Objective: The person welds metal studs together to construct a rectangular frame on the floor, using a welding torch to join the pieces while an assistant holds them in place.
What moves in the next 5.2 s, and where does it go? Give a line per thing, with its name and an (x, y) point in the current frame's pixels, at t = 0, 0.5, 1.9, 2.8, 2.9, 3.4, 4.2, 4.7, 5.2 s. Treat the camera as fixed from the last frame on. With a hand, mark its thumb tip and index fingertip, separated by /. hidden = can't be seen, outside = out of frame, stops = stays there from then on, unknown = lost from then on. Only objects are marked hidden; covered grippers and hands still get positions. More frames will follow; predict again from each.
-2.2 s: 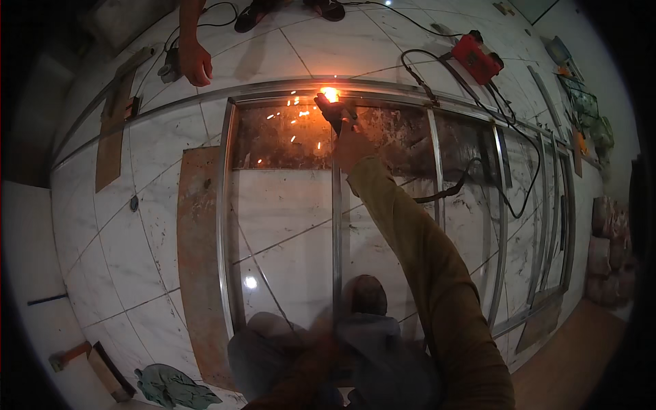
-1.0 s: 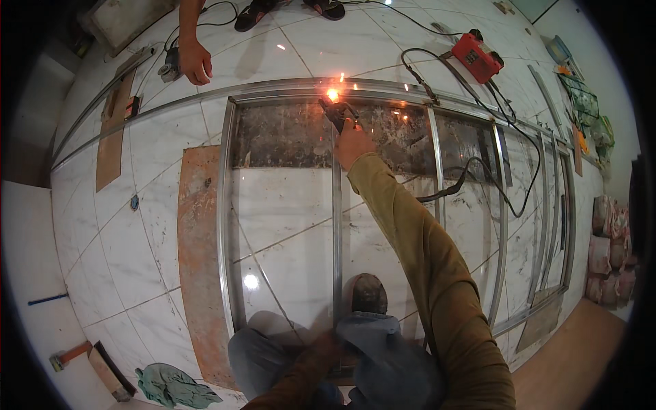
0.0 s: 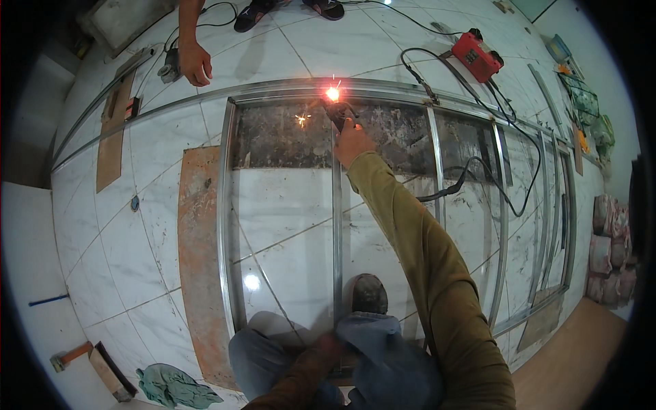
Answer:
black welding electrode holder: (338, 115) (331, 116) (341, 113) (338, 117) (337, 118) (341, 113) (346, 116) (346, 114) (355, 145)
left hand: (348, 338)/(343, 334) (342, 339)/(332, 341) (348, 339)/(343, 333) (347, 342)/(335, 346) (346, 343)/(334, 346) (348, 338)/(338, 339) (352, 340)/(348, 336) (353, 338)/(344, 334) (348, 338)/(337, 338)
right hand: (340, 142)/(350, 127) (336, 140)/(342, 126) (340, 143)/(352, 126) (338, 140)/(342, 130) (336, 142)/(340, 131) (341, 135)/(356, 112) (349, 141)/(358, 128) (346, 138)/(355, 130) (342, 144)/(347, 130)

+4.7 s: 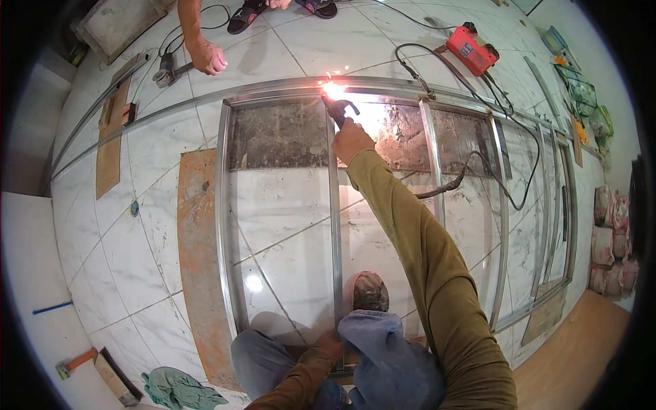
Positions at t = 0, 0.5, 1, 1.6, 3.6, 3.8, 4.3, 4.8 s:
black welding electrode holder: (337, 111) (348, 141) (361, 182) (473, 329) outside outside hidden hidden
silver metal crossbar stud: (335, 218) (334, 223) (332, 217) (332, 268) (334, 243) (356, 241) (347, 260) (336, 287)
left hand: (353, 336)/(345, 333) (349, 336)/(338, 337) (347, 333)/(342, 321) (346, 325)/(338, 322) (355, 331)/(349, 323) (355, 316)/(347, 311) (358, 322)/(349, 309) (351, 321)/(338, 310)
right hand: (339, 135)/(347, 126) (334, 141)/(339, 126) (368, 212)/(375, 193) (454, 319)/(465, 323) outside outside (411, 323)/(415, 321) (542, 329)/(552, 310)

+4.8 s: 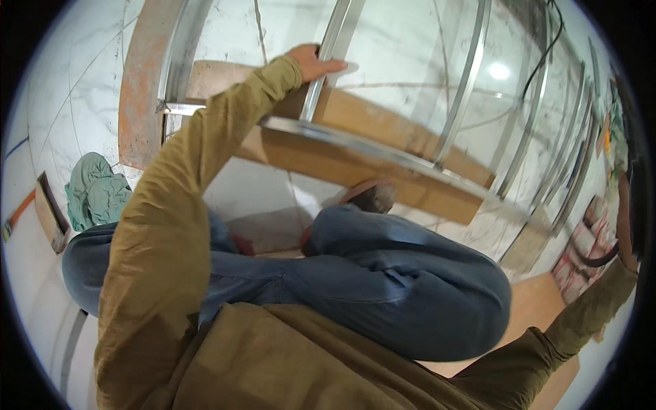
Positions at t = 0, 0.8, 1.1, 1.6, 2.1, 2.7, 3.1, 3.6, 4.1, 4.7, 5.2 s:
black welding electrode holder: hidden (416, 171) (385, 189) (355, 202) (345, 190) (331, 180) (340, 162) (342, 96) (344, 102) (331, 103) (343, 100)
silver metal crossbar stud: (338, 15) (312, 104) (310, 102) (313, 99) (315, 95) (322, 75) (321, 70) (336, 29) (348, 3) outside (349, 12)
left hand: (342, 69)/(325, 61) (305, 124)/(309, 101) (307, 127)/(319, 109) (341, 54)/(329, 56) (340, 58)/(332, 54) (340, 59)/(329, 58) (338, 59)/(331, 56) (340, 57)/(334, 56) (347, 57)/(340, 65) (324, 48)/(331, 67) (322, 43)/(324, 58)
right hand: (607, 167)/(611, 155) (404, 199)/(419, 197) (377, 215)/(394, 208) (353, 228)/(375, 211) (347, 218)/(363, 197) (332, 206)/(348, 184) (333, 183)/(352, 165) (310, 123)/(356, 109) (318, 130)/(352, 110) (311, 126)/(342, 123) (309, 122)/(340, 114)

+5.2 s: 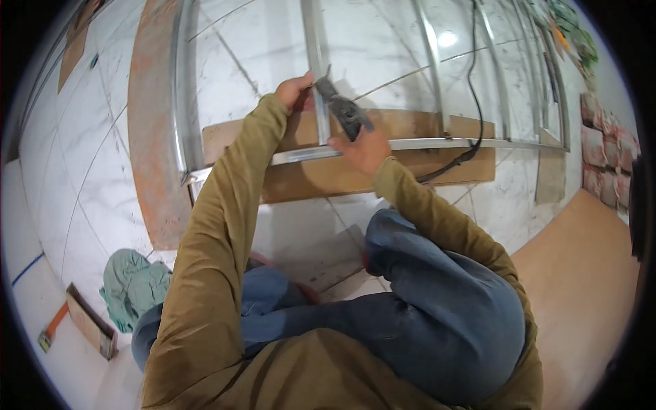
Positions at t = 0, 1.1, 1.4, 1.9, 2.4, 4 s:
black welding electrode holder: (344, 111) (342, 108) (369, 159) (370, 182) (370, 191) (379, 190)
silver metal crossbar stud: (312, 36) (310, 49) (312, 61) (310, 55) (325, 125) hidden
left hand: (303, 71)/(310, 84) (310, 69)/(321, 84) (308, 70)/(323, 85) (307, 70)/(322, 85) (306, 63)/(320, 81) (312, 72)/(329, 86)
right hand: (325, 141)/(346, 124) (334, 138)/(352, 118) (374, 186)/(381, 160) (380, 204)/(384, 184) (378, 212)/(387, 189) (376, 203)/(379, 186)

